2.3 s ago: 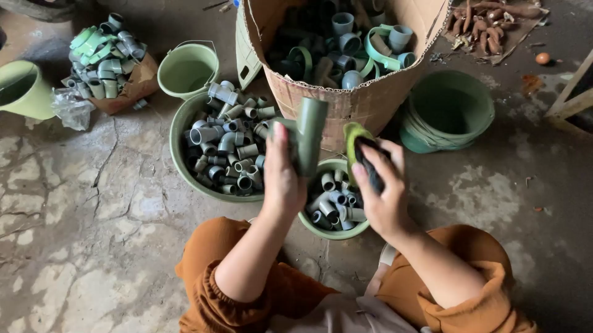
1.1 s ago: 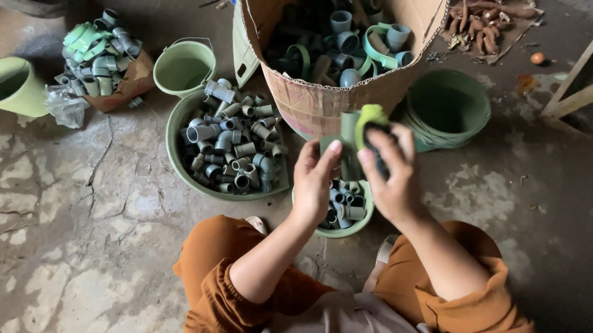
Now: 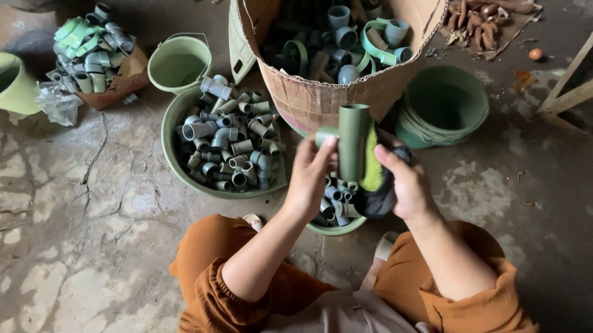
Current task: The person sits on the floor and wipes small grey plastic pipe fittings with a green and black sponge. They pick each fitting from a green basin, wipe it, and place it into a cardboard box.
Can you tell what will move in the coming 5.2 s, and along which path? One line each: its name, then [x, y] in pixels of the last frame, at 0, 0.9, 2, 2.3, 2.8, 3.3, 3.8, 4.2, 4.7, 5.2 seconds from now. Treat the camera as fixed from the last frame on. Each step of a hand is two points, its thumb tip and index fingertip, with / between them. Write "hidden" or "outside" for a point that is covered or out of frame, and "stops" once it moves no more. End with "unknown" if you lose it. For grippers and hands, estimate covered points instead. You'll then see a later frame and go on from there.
green and black sponge cloth: [376, 174] [338, 172] [389, 142] [388, 140] [344, 171] [363, 161] [373, 158] [388, 162] [376, 166] [373, 183]
grey-green T-shaped pipe fitting: [350, 142] [319, 129] [349, 148] [361, 156] [322, 135] [338, 140] [341, 139] [361, 150] [347, 141] [352, 158]
left hand: [333, 138]/[334, 134] [322, 130]/[323, 119] [336, 144]/[347, 140] [342, 148]/[350, 136] [297, 112]/[324, 111] [325, 137]/[336, 134] [342, 144]/[331, 123] [370, 171]/[348, 137] [301, 141]/[313, 128] [331, 145]/[319, 136]
right hand: [370, 143]/[373, 137] [334, 187]/[328, 170] [383, 152]/[384, 144] [380, 152]/[380, 143] [345, 190]/[339, 181] [347, 175]/[352, 156] [364, 174]/[360, 159] [374, 154]/[380, 126] [360, 151]/[366, 138] [351, 142]/[359, 141]

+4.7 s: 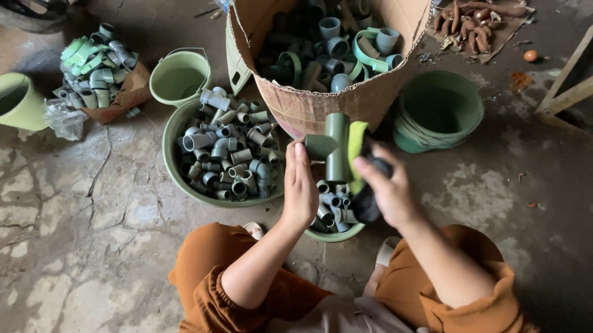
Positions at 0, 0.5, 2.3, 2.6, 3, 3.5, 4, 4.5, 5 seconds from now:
green and black sponge cloth: [364, 170] [362, 187] [431, 139] [437, 141] [443, 136] [431, 129] [334, 154] [347, 145] [358, 157]
grey-green T-shaped pipe fitting: [335, 147] [341, 162] hidden hidden hidden hidden [354, 70] stops
grey straight pipe coupling: hidden hidden [352, 215] [352, 215] [352, 215] [350, 200] [338, 183] [314, 148] [329, 154]
left hand: [291, 148]/[304, 136] [320, 151]/[309, 143] unknown
right hand: [348, 156]/[353, 144] [338, 148]/[347, 147] [444, 115]/[435, 109] [453, 114]/[449, 109] [459, 111]/[456, 105] [442, 113]/[439, 106] [330, 167]/[326, 154] [338, 160]/[337, 143] [366, 129]/[350, 129]

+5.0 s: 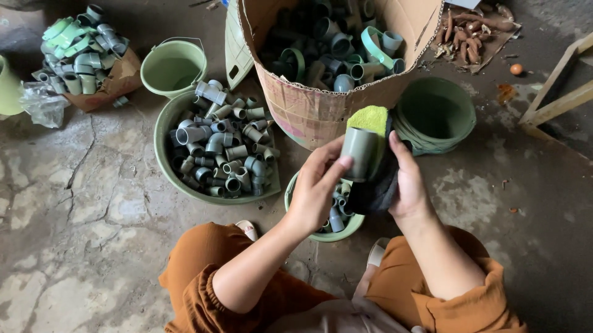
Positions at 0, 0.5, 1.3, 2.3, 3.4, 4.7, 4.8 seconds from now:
green and black sponge cloth: [373, 157] [382, 150] [401, 132] [373, 148] [384, 145] [359, 181] [358, 186]
grey straight pipe coupling: [359, 154] [350, 167] [338, 160] [348, 151] [354, 147] [339, 137] [335, 135]
left hand: [350, 159]/[349, 142] [372, 183]/[360, 158] [353, 166]/[348, 147] [357, 155]/[343, 142] [370, 158]/[349, 137] [357, 154]/[337, 123] [346, 149]/[331, 116]
right hand: [385, 130]/[364, 130] [390, 149]/[381, 142] [397, 128]/[393, 123] [371, 143]/[377, 125] [371, 140]/[381, 136] [362, 162]/[351, 162] [354, 176]/[351, 166]

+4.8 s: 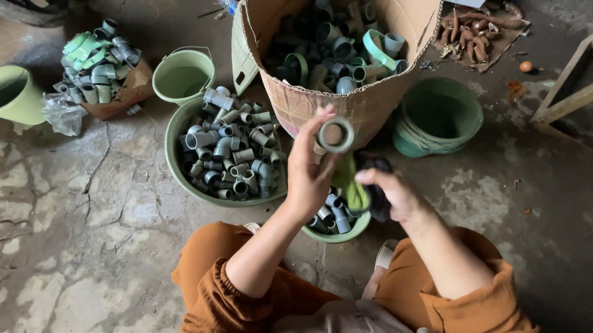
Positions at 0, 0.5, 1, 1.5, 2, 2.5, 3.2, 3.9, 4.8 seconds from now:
green and black sponge cloth: [359, 185] [378, 168] [365, 170] [448, 120] [430, 124] [386, 141] [390, 145] [399, 139] [367, 148]
grey straight pipe coupling: [335, 135] [347, 171] [349, 111] [350, 51] [367, 50] stops
left hand: [345, 148]/[330, 116] [356, 193]/[349, 133] [341, 176]/[329, 135] [379, 24]/[364, 43] [425, 135]/[401, 142] [371, 167]/[361, 139] [372, 154]/[362, 155] [331, 211]/[335, 196] [344, 154]/[348, 140]
right hand: [356, 175]/[353, 165] [370, 182]/[369, 147] [373, 194]/[359, 174] [451, 118]/[446, 109] [442, 126]/[426, 109] [396, 133]/[385, 126] [402, 140]/[379, 128] [395, 130]/[400, 134] [355, 151]/[360, 127]

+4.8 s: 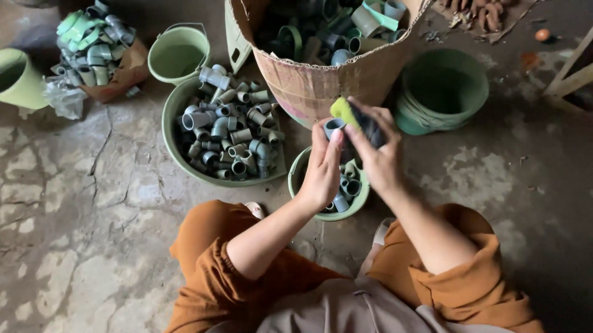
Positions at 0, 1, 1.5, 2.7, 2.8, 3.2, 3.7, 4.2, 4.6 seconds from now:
green and black sponge cloth: [358, 123] [336, 138] [327, 139] [356, 132] [361, 130] [361, 129] [361, 127] [364, 130] [361, 146]
small blue-grey pipe fitting: [334, 130] [312, 119] [292, 108] [326, 116] [330, 117] [334, 112] [335, 111] [333, 119] [342, 125]
left hand: [334, 129]/[340, 116] [315, 120]/[324, 109] [288, 101]/[302, 100] [323, 114]/[314, 110] [342, 121]/[323, 112] [334, 116]/[330, 107] [338, 117]/[335, 107] [344, 118]/[343, 112] [364, 138]/[351, 103]
right hand: [346, 126]/[351, 102] [329, 146]/[334, 114] [335, 160]/[321, 139] [342, 131]/[349, 123] [345, 127]/[350, 119] [350, 125]/[358, 118] [347, 122]/[359, 109] [355, 125]/[364, 112] [360, 117]/[352, 116]

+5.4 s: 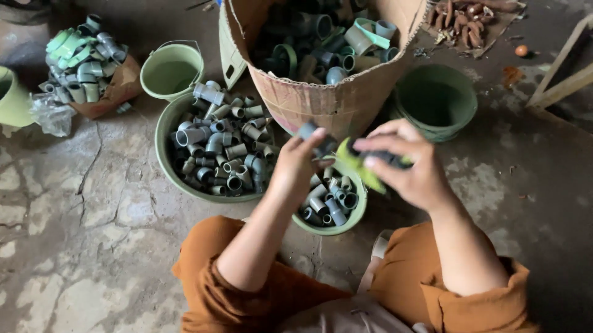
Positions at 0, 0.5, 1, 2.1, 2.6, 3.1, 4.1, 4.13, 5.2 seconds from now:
green and black sponge cloth: [369, 163] [428, 118] [445, 118] [329, 157] [324, 158] [365, 153] [323, 177] [326, 176] [358, 158]
blue-grey threaded pipe adapter: hidden hidden hidden [307, 143] [311, 143] [317, 142] [299, 133] [296, 131] [330, 140]
left hand: [329, 135]/[326, 133] [333, 39]/[330, 40] [336, 198]/[339, 192] [312, 144]/[315, 137] [303, 139]/[314, 143] [323, 148]/[313, 130] [285, 135]/[288, 127] [283, 133]/[285, 124] [330, 149]/[319, 132]
right hand: [369, 160]/[363, 144] [434, 109]/[444, 99] [453, 107]/[459, 99] [325, 163]/[320, 148] [318, 170]/[309, 164] [373, 139]/[361, 128] [324, 191]/[321, 173] [328, 185]/[327, 166] [330, 156]/[342, 151]

